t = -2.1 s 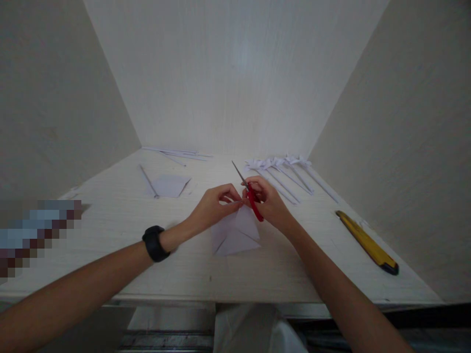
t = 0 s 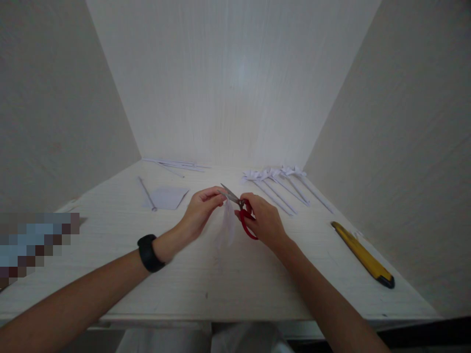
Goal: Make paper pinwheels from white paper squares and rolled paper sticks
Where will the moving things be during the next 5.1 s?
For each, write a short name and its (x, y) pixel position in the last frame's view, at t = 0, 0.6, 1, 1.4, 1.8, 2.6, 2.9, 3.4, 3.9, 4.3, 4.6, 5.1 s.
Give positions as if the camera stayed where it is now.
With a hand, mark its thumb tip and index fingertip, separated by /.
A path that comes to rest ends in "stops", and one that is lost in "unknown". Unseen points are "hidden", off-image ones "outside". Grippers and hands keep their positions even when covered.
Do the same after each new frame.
right hand: (236, 210)/(240, 204) (238, 210)/(241, 203) (242, 209)/(242, 202) (246, 209)/(244, 201) (246, 210)/(244, 196) (238, 207)/(244, 196) (240, 209)/(244, 200) (242, 208)/(245, 199) (246, 209)/(245, 199) (246, 205)/(249, 197) (246, 210)/(245, 202) (239, 212)/(246, 201)

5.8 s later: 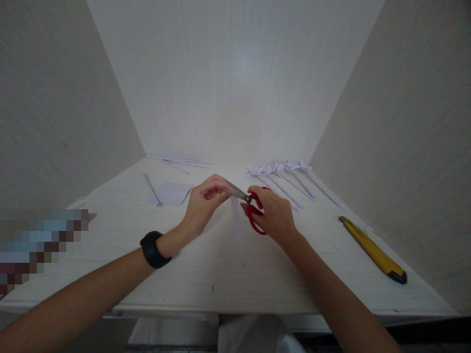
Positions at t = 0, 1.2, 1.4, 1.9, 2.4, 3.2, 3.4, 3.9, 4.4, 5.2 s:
right hand: (241, 204)/(248, 195) (251, 207)/(250, 198) (250, 208)/(250, 199) (251, 207)/(251, 199) (252, 207)/(253, 200) (246, 206)/(253, 200) stops

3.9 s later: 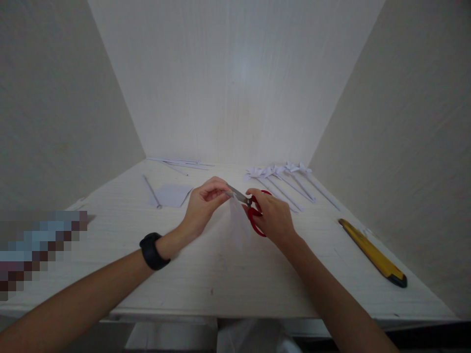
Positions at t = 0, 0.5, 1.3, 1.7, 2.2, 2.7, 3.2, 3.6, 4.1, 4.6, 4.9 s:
red-handled scissors: (250, 205) (250, 204) (251, 204) (250, 205) (252, 206) (250, 206) (249, 206) (249, 207) (256, 201) stops
white paper square with diagonal slits: (238, 221) (237, 220) (236, 219) (239, 219) (236, 220) (234, 222) (233, 222) (233, 222) (237, 220) (237, 225) (236, 234)
left hand: (232, 194)/(231, 195) (232, 193)/(232, 195) (232, 192)/(231, 195) (233, 192)/(232, 195) (235, 192)/(233, 196) (235, 195)/(234, 197) (233, 194)/(233, 197) (233, 194)/(233, 197) (233, 193)/(232, 195) (235, 197)/(232, 196) (239, 205)/(237, 198)

